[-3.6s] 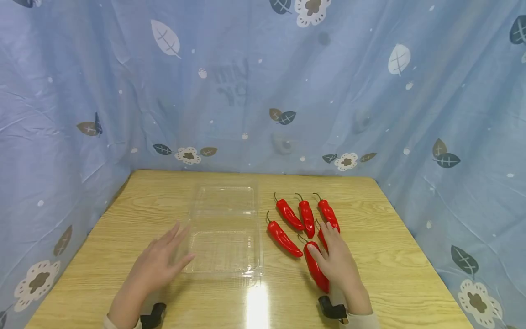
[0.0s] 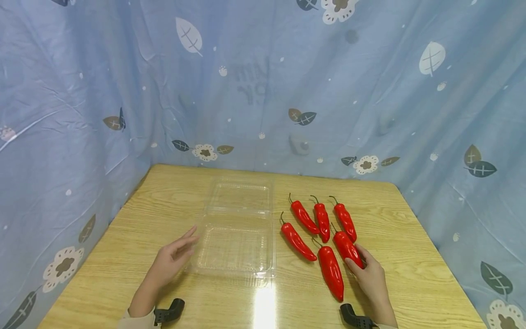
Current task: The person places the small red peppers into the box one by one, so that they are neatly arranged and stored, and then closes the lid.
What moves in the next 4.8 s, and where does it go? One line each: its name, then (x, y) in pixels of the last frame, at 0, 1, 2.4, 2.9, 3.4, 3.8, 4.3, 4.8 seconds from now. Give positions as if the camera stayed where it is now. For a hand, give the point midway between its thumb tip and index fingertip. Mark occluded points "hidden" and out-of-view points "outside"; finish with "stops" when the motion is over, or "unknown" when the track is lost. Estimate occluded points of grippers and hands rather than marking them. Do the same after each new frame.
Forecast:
red chili pepper: (347, 249) (348, 249) (354, 247) (344, 245) (328, 243) (311, 239) (295, 238) (275, 236)
right hand: (354, 252) (355, 251) (359, 246) (348, 245) (332, 244) (315, 241) (298, 238) (279, 238)

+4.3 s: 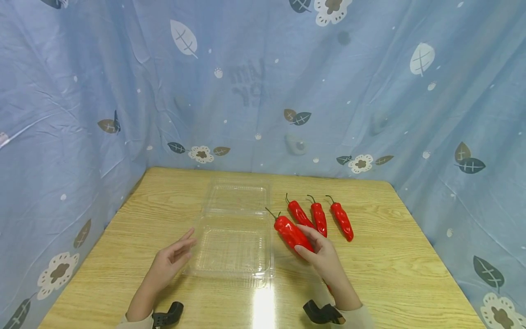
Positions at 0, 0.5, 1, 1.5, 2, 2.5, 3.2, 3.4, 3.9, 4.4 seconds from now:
red chili pepper: (293, 236) (274, 236) (259, 236) (239, 241) (235, 245) (234, 250) (231, 259) stops
right hand: (296, 237) (278, 237) (261, 237) (242, 242) (236, 245) (234, 251) (231, 260) (231, 261) (231, 264) (233, 266)

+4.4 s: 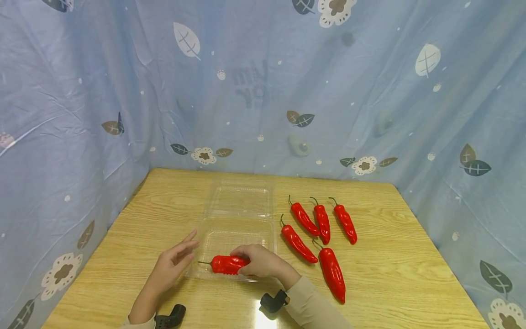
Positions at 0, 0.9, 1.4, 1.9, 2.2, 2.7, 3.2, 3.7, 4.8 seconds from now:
right hand: (235, 268) (233, 261) (233, 251) (239, 244) (250, 244) (288, 245) (318, 247) (343, 254) (336, 265)

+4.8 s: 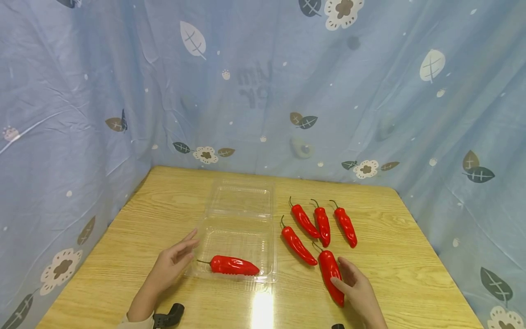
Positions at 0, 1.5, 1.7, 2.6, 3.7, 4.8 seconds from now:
red chili pepper: (331, 275) (335, 272) (336, 272) (339, 269) (322, 264) (274, 242)
right hand: (336, 268) (336, 267) (337, 267) (341, 263) (322, 258) (273, 240)

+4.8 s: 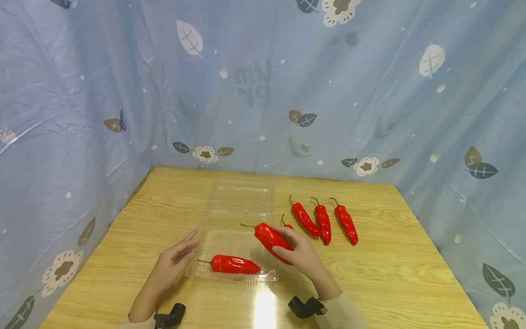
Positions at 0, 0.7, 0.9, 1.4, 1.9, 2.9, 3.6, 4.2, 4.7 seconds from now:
red chili pepper: (274, 241) (249, 237) (245, 237) (242, 241) (242, 245) (242, 251) stops
right hand: (273, 239) (247, 234) (242, 234) (238, 238) (238, 243) (237, 248) (237, 241) (241, 234) (254, 229)

